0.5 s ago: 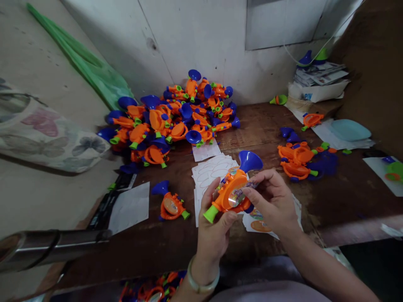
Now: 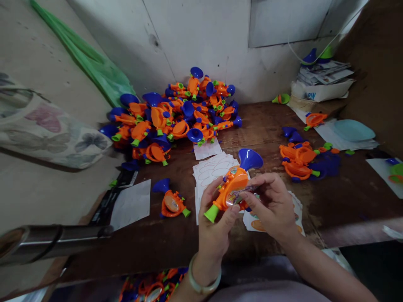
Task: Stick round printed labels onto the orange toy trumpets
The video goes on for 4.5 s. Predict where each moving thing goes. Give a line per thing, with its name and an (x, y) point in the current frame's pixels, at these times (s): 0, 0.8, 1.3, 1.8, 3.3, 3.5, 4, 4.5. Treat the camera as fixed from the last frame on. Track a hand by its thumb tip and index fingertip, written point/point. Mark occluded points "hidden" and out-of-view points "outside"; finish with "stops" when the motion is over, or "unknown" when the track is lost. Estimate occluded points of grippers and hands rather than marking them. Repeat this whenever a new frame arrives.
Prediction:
orange toy trumpet with blue bell: (232, 190) (230, 189) (231, 191) (216, 195) (190, 196) stops
partly used sheet of oval labels: (206, 175) (206, 175) (206, 175) (206, 175) (248, 208) (249, 208) (250, 209) (248, 218)
colourful oval label: (239, 195) (236, 196) (234, 197) (220, 197) hidden hidden hidden hidden
colourful oval label: hidden hidden hidden hidden hidden hidden (253, 189) (241, 207)
left hand: (237, 203)/(220, 180) (231, 199)/(219, 183) (231, 205)/(217, 188) (215, 204)/(205, 190) (248, 187)/(243, 170) (250, 189)/(245, 172) (250, 191)/(246, 176) (246, 178)/(237, 167)
right hand: (239, 192)/(250, 188) (238, 191)/(246, 188) (242, 183)/(244, 189) (248, 165)/(266, 146) (252, 190)/(246, 188) (252, 190)/(246, 194) (251, 200)/(241, 197) (258, 219)/(249, 223)

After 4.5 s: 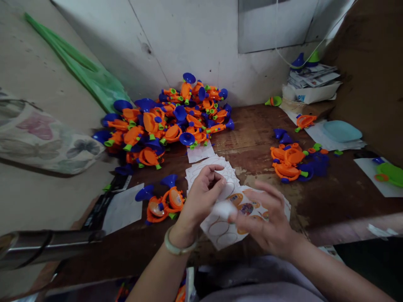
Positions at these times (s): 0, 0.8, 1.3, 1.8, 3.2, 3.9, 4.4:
orange toy trumpet with blue bell: (198, 135) (198, 135) (198, 135) (191, 130) (246, 204) (223, 200) (223, 199)
partly used sheet of oval labels: (229, 220) (230, 233) (199, 187) stops
orange oval label: hidden (233, 198) (235, 223) hidden (257, 149) (233, 201) (231, 201)
colourful oval label: (224, 210) (247, 212) hidden hidden (277, 142) (265, 151) (258, 153)
left hand: (230, 181)/(224, 171) (235, 187)/(226, 180) (214, 157)/(210, 154) (188, 133)/(191, 132) (231, 209)/(235, 189) (230, 212)/(216, 184) (231, 212)/(217, 185)
right hand: (240, 221)/(229, 225) (246, 211)/(239, 208) (249, 222)/(237, 219) (250, 209)/(244, 203) (247, 182)/(279, 149) (242, 193)/(269, 161) (238, 194)/(263, 161)

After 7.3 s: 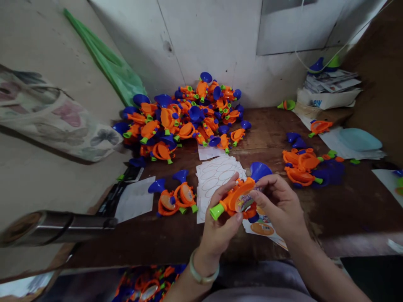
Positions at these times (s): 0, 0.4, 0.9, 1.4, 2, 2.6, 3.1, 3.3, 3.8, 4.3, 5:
orange toy trumpet with blue bell: (239, 198) (241, 195) (240, 194) (234, 196) (166, 197) stops
partly used sheet of oval labels: (212, 184) (212, 184) (212, 184) (212, 184) (212, 184) (223, 192) (229, 220) (231, 222) (235, 214) (241, 214) (217, 187)
colourful oval label: (246, 201) (243, 201) (242, 199) (235, 200) hidden hidden hidden hidden hidden hidden hidden
colourful oval label: hidden hidden hidden hidden (233, 188) (233, 188) (237, 212) (241, 212) (269, 217) (269, 188) (263, 218)
orange oval label: hidden hidden hidden hidden (238, 196) (237, 197) (245, 219) (248, 220) (249, 213) (261, 213) (257, 232)
left hand: (244, 214)/(234, 185) (244, 212)/(236, 186) (239, 204)/(234, 188) (233, 207)/(227, 191) (184, 206)/(183, 187) (229, 213)/(227, 191) (230, 184)/(232, 176) (236, 189)/(239, 180) (227, 173)/(225, 167) (236, 173)/(233, 167) (235, 153)/(231, 150)
right hand: (247, 189)/(256, 189) (245, 191)/(255, 190) (246, 189)/(250, 190) (242, 186)/(259, 165) (254, 194)/(255, 189) (242, 191)/(237, 176) (247, 206)/(236, 200) (256, 207)/(241, 208) (272, 217)/(266, 219) (266, 208)/(272, 185) (265, 231)/(268, 221)

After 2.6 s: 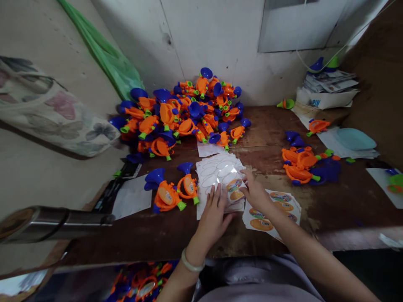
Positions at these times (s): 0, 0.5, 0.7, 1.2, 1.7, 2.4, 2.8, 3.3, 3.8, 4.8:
orange toy trumpet with blue bell: (224, 140) (224, 140) (224, 140) (224, 140) (224, 140) (224, 140) (226, 134) (233, 154) (249, 196) (251, 192)
partly used sheet of oval labels: (224, 189) (233, 215) (239, 217) (241, 209) (246, 209) (217, 183) stops
colourful oval label: (234, 185) (239, 207) (243, 207) (271, 212) (272, 184) (265, 213) (270, 199) (297, 176) (334, 145) (293, 155)
orange oval label: (237, 194) (247, 214) (250, 215) (252, 208) (264, 208) (259, 226) (260, 207) (273, 187) (286, 164) (258, 195)
left hand: (228, 210)/(227, 188) (232, 180)/(234, 172) (239, 184)/(240, 177) (229, 169)/(227, 163) (239, 169)/(236, 164) (235, 150)/(231, 148) (233, 132)/(227, 128) unknown
right hand: (242, 188)/(237, 173) (249, 202)/(237, 196) (257, 203)/(243, 203) (274, 212)/(268, 214) (268, 203)/(275, 181) (265, 226)/(270, 216) (265, 217)/(277, 200) unknown

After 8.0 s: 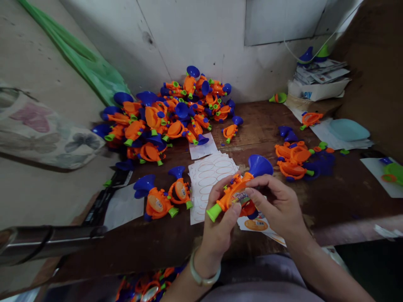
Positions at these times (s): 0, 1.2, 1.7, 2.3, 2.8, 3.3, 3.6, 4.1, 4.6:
orange toy trumpet with blue bell: (237, 194) (188, 188) (183, 198) (179, 206) stops
sheet of oval printed labels: (260, 220) (260, 220) (265, 212) (268, 209) (270, 215) (269, 218) (269, 205) (275, 196) (272, 215)
colourful oval label: hidden hidden hidden hidden hidden (235, 211) (239, 216) (241, 208) (244, 200)
orange oval label: hidden hidden hidden hidden hidden (247, 217) (253, 216) (255, 211) hidden
left hand: (238, 203)/(231, 180) (200, 197)/(195, 180) (190, 213)/(197, 189) (252, 228)/(253, 205) (250, 212)/(244, 204) (249, 204)/(232, 180) (247, 210)/(240, 190) (240, 209)/(245, 198) (249, 214)/(256, 214)
right hand: (246, 189)/(244, 190) (245, 176)/(246, 163) (258, 225)/(250, 207) (266, 231)/(252, 221) (267, 217)/(257, 220) (290, 218)/(278, 221) (268, 210)/(266, 196) (283, 207)/(277, 196) (266, 207)/(258, 200)

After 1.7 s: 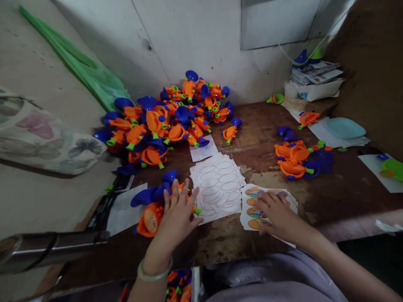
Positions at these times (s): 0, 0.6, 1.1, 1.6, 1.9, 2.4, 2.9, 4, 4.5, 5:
orange toy trumpet with blue bell: (186, 200) (183, 208) stops
sheet of oval printed labels: (268, 211) (271, 207) (273, 213) (273, 214) (272, 201) (278, 192) (275, 211) (269, 218) (264, 206) (233, 187)
colourful oval label: hidden hidden hidden (239, 211) (242, 215) (245, 207) (247, 199) (241, 185) (264, 189) (278, 215)
orange oval label: hidden hidden hidden (251, 216) (256, 214) (258, 210) hidden (259, 218) (253, 198) (268, 237)
left hand: (193, 215)/(199, 190) (255, 227)/(255, 204) (253, 211)/(247, 204) (251, 203)/(233, 180) (250, 209)/(242, 190) (244, 208)/(247, 197) (253, 212)/(260, 212) (249, 193)/(234, 200) (259, 195)/(241, 191) (224, 174)/(223, 169)
right hand: (261, 225)/(253, 206) (269, 230)/(254, 221) (270, 216)/(260, 219) (292, 215)/(281, 219) (270, 209)/(268, 195) (285, 204)/(279, 194) (269, 205)/(261, 198) (260, 205)/(256, 183) (264, 202)/(254, 199) (273, 228)/(279, 215)

